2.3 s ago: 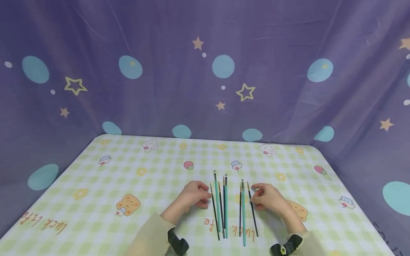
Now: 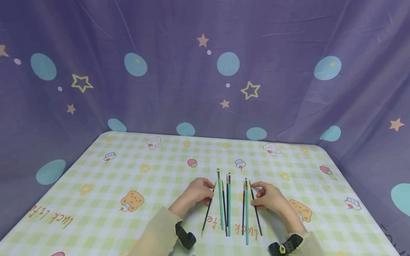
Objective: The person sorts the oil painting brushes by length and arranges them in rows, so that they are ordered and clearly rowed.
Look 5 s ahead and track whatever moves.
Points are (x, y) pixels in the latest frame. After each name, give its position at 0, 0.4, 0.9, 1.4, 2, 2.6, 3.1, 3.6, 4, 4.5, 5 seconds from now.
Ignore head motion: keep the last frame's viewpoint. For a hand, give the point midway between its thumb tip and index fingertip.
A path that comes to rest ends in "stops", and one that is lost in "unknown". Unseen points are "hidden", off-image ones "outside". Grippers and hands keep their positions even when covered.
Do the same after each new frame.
thin black paintbrush: (209, 207) (208, 207) (202, 195) (189, 183) (181, 176) (178, 171) (169, 167) (163, 164) (163, 163) stops
left hand: (209, 193) (209, 191) (200, 176) (188, 167) (178, 161) (174, 158) (165, 155) (160, 153) stops

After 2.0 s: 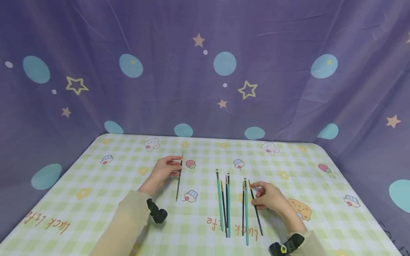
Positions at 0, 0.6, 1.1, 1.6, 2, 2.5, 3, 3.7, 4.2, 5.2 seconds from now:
thin black paintbrush: (179, 177) (176, 173) (167, 169) (161, 166) (161, 164) (162, 163) stops
left hand: (177, 162) (172, 159) (163, 157) (158, 155) (158, 154) (159, 152) (160, 153) (161, 153) (160, 153) (190, 166)

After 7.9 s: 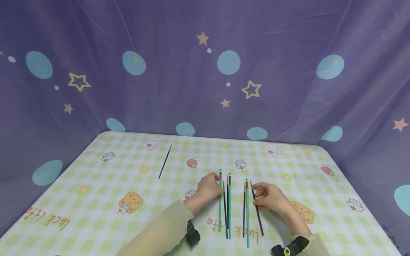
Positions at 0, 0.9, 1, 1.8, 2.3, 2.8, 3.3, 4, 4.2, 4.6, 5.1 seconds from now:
long teal paintbrush: (220, 201) (219, 200) (218, 200) (210, 198) (195, 202) (182, 204) (169, 208) (154, 215) (148, 217) stops
left hand: (216, 186) (217, 186) (216, 186) (209, 182) (194, 184) (182, 186) (170, 190) (155, 197) (150, 199) stops

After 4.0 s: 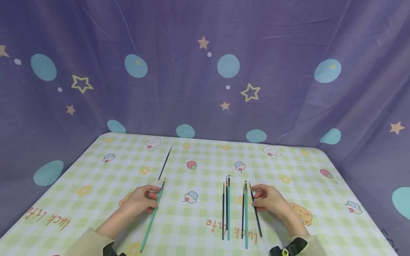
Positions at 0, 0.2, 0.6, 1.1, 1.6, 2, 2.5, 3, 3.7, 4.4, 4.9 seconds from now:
long teal paintbrush: (153, 215) (147, 217) (144, 218) (145, 217) (145, 219) (147, 211) stops
left hand: (155, 198) (150, 199) (146, 200) (148, 200) (148, 199) (152, 192) (186, 190) (210, 193) (220, 194) stops

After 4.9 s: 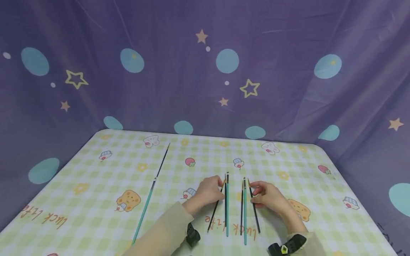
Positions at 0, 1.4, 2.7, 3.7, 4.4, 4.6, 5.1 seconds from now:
black paintbrush with gold tip: (217, 205) (193, 189) (167, 168) (168, 162) (171, 160) stops
left hand: (217, 192) (194, 175) (165, 155) (165, 151) stops

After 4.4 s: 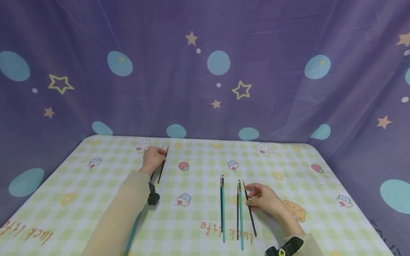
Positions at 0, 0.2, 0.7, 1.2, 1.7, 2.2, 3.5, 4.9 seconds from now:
left hand: (161, 154) (161, 154) (161, 155) (160, 154) (168, 160) (189, 175) (216, 190) (217, 190)

